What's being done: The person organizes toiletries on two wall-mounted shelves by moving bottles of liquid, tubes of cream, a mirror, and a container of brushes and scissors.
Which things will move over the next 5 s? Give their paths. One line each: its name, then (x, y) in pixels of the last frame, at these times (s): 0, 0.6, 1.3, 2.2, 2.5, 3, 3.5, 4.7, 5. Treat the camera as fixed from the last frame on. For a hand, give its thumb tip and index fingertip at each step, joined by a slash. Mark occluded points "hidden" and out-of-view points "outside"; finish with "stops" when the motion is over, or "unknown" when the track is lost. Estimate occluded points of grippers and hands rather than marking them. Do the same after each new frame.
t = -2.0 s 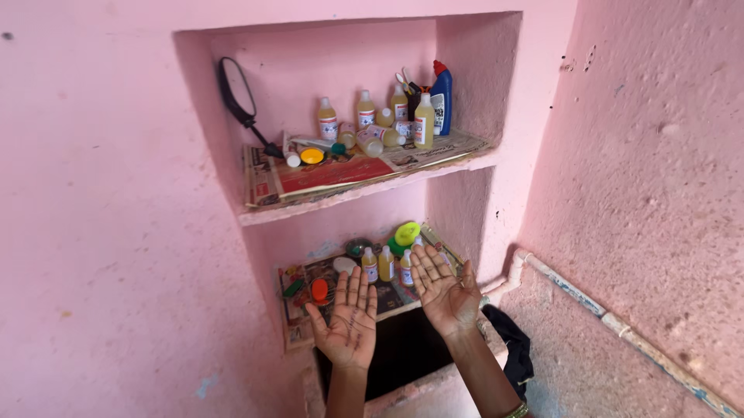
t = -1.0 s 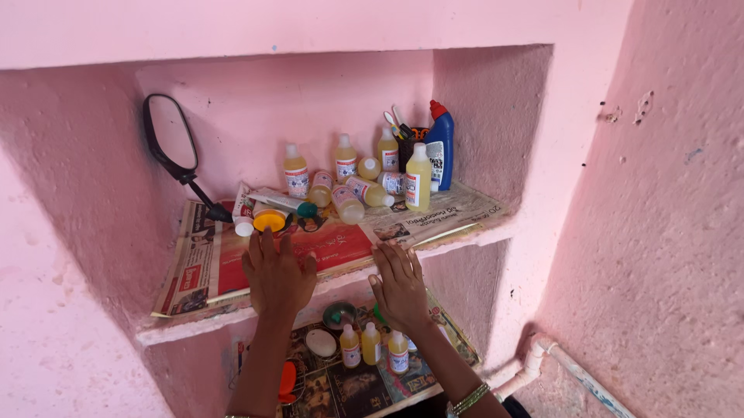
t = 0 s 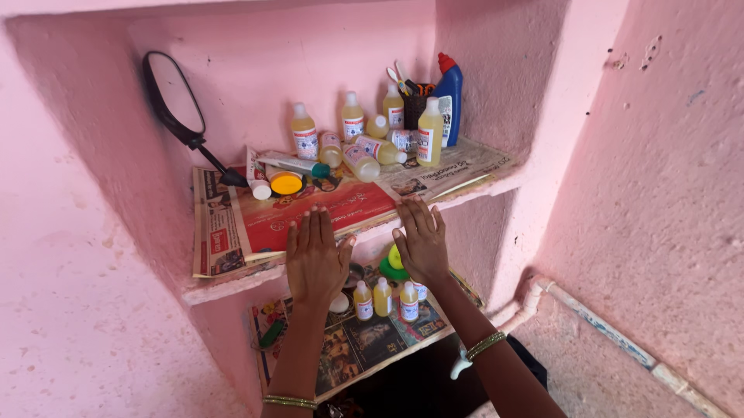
left hand: (351, 236)/(321, 209) (350, 253)/(327, 219) (335, 260)/(324, 223) (335, 260)/(325, 223) (352, 249)/(326, 225) (323, 203)/(298, 221) (315, 215)/(306, 220) stops
right hand: (396, 230)/(401, 201) (396, 243)/(404, 202) (398, 248)/(404, 204) (403, 243)/(404, 200) (408, 244)/(403, 203) (414, 237)/(399, 203) (420, 220)/(401, 205) (346, 167)/(370, 155) (359, 179)/(382, 169)

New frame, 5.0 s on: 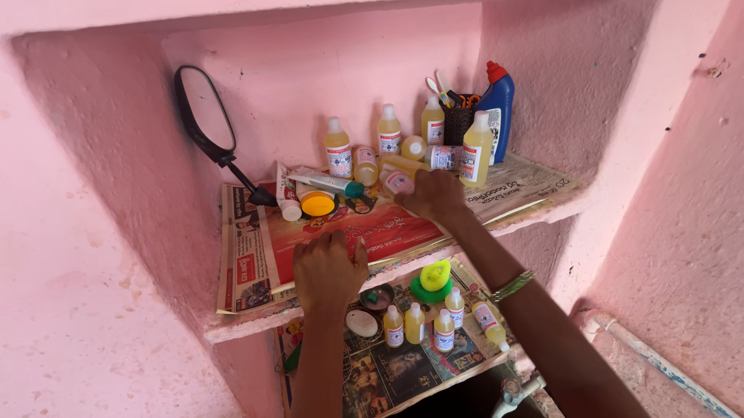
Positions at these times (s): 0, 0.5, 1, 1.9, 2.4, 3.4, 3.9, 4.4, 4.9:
small bottle of yellow liquid: (399, 183) (397, 194) (377, 191) (371, 190) stops
small bottle of yellow liquid: (413, 149) (413, 149) (413, 149) (413, 149) (419, 149) (430, 151) (432, 156) stops
left hand: (359, 242)/(340, 249) (351, 242)/(338, 246) (349, 244)/(340, 248) (347, 243)/(338, 250) (346, 242)/(338, 248) (345, 244)/(335, 247) (345, 243)/(334, 247) (347, 244)/(336, 246) (374, 217)/(367, 196)
right hand: (399, 200)/(425, 189) (397, 217)/(417, 190) (362, 208)/(378, 176) (421, 160)/(433, 161) (391, 152)/(403, 126) (435, 147)/(444, 139) (429, 126)/(430, 117) (475, 144)/(501, 124) (463, 168)/(488, 147)

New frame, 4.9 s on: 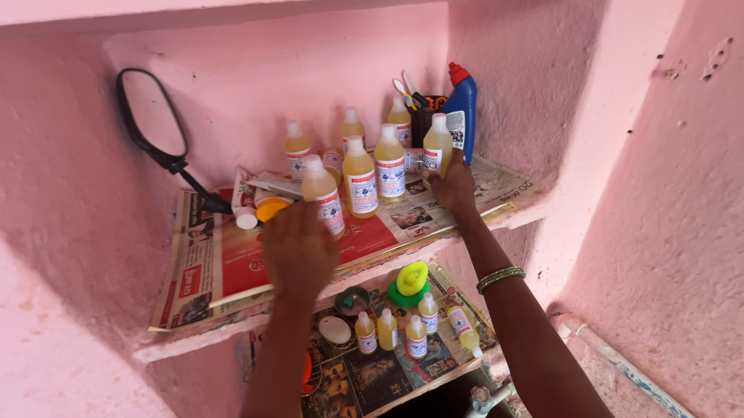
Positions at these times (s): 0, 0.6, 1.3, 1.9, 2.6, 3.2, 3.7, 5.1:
small bottle of yellow liquid: (389, 165) (389, 165) (389, 165) (389, 165) (389, 165) (384, 163) (405, 146) (407, 150)
small bottle of yellow liquid: (437, 151) (466, 145) stops
pale, nearly empty bottle: (414, 160) (414, 160) (414, 160) (414, 155) (433, 158) (445, 143) stops
left hand: (323, 227)/(314, 206) (374, 229)/(363, 191) (375, 229)/(364, 193) (376, 230)/(366, 196) (374, 231)/(364, 199) (373, 229)/(366, 204) (372, 229)/(366, 210) (367, 228)/(359, 211)
right hand: (426, 173)/(450, 152) (455, 168)/(479, 148) (426, 168)/(426, 138) (407, 171)/(418, 144) (425, 155)/(431, 111) (378, 183)/(393, 136) (397, 167)/(423, 127) (376, 206)/(368, 185)

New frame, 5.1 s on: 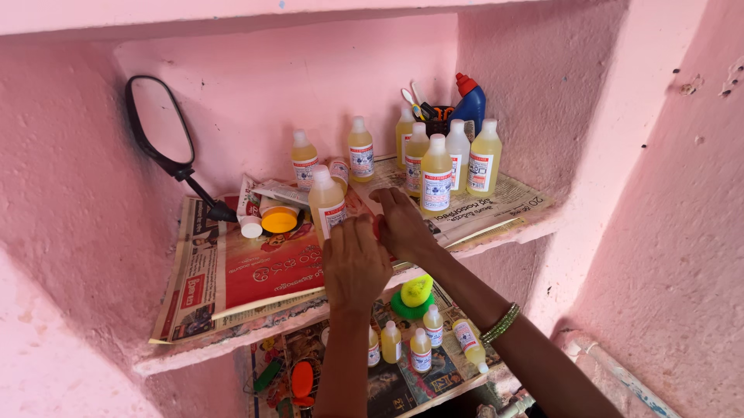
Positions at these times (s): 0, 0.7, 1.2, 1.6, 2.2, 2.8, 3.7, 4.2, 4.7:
small bottle of yellow liquid: (328, 207) (296, 205) (280, 212) (278, 209) (277, 210) (276, 210) (320, 288) (353, 415) (337, 406)
small bottle of yellow liquid: (338, 173) (338, 173) (323, 178) (324, 177) (328, 173) (350, 194) (412, 350) (394, 390) (375, 370)
left hand: (373, 239)/(365, 221) (321, 227)/(276, 206) (306, 242)/(258, 213) (305, 242)/(255, 209) (305, 241)/(255, 210) (303, 237)/(257, 211) (350, 293)/(307, 258) outside/(349, 396) outside/(332, 399)
right hand: (382, 216)/(375, 194) (384, 218)/(377, 199) (345, 195)/(336, 175) (324, 182)/(326, 171) (337, 185)/(345, 169) (354, 213)/(378, 188) (409, 371)/(411, 310) (390, 411)/(393, 370) (375, 387)/(379, 352)

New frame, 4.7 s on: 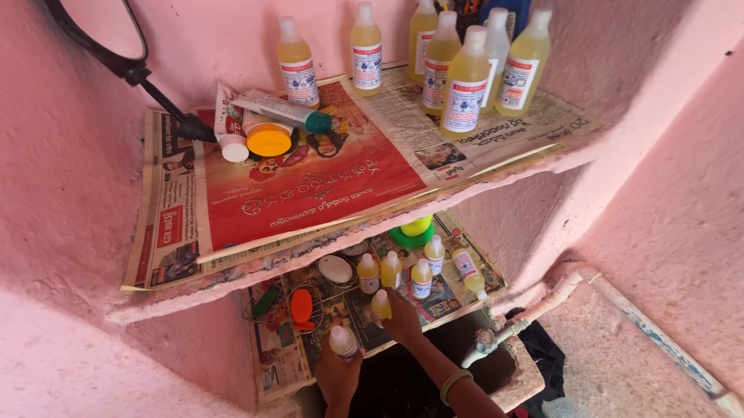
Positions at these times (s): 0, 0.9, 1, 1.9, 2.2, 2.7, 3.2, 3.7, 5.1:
small bottle of yellow liquid: (343, 343) (359, 315) stops
small bottle of yellow liquid: (465, 85) (465, 85) (465, 85) (465, 85) (465, 85) (461, 87) (467, 118) (491, 224) (428, 293)
small bottle of yellow liquid: (381, 308) (380, 306) (380, 307) (384, 334) stops
left hand: (363, 351)/(336, 332) (369, 342)/(341, 321) (370, 348)/(342, 330) (395, 174)/(372, 160) (396, 172)/(369, 167) (395, 172)/(365, 170) (390, 172)/(365, 174) (390, 172)/(359, 176) (382, 173)/(357, 172)
right hand: (380, 321)/(384, 288) (381, 320)/(385, 289) (381, 320)/(385, 290) (481, 212)/(496, 195) (493, 106)/(509, 87) (437, 113)/(460, 88) (445, 141)/(461, 117) (470, 263)/(479, 204) (431, 311)/(440, 293)

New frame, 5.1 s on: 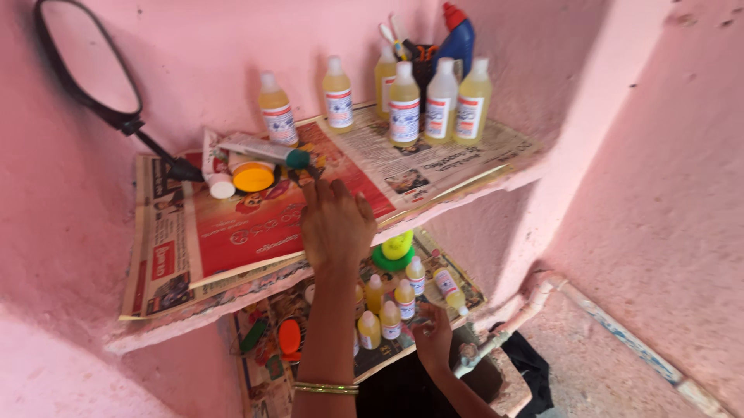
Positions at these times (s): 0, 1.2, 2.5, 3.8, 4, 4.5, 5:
small bottle of yellow liquid: (472, 102) (472, 102) (495, 125) (428, 300) stops
small bottle of yellow liquid: (450, 290) (450, 290) (450, 290) (450, 290) (450, 285) (455, 277) (438, 269)
left hand: (359, 196)/(338, 196) (427, 178)/(405, 170) (425, 179)/(402, 178) (423, 181)/(403, 185) stops
right hand: (416, 325)/(423, 306) (469, 162)/(457, 151) (471, 144)/(491, 120) (431, 311)/(438, 289) (453, 312)/(460, 292) (467, 279)/(472, 283) (439, 258)/(445, 255)

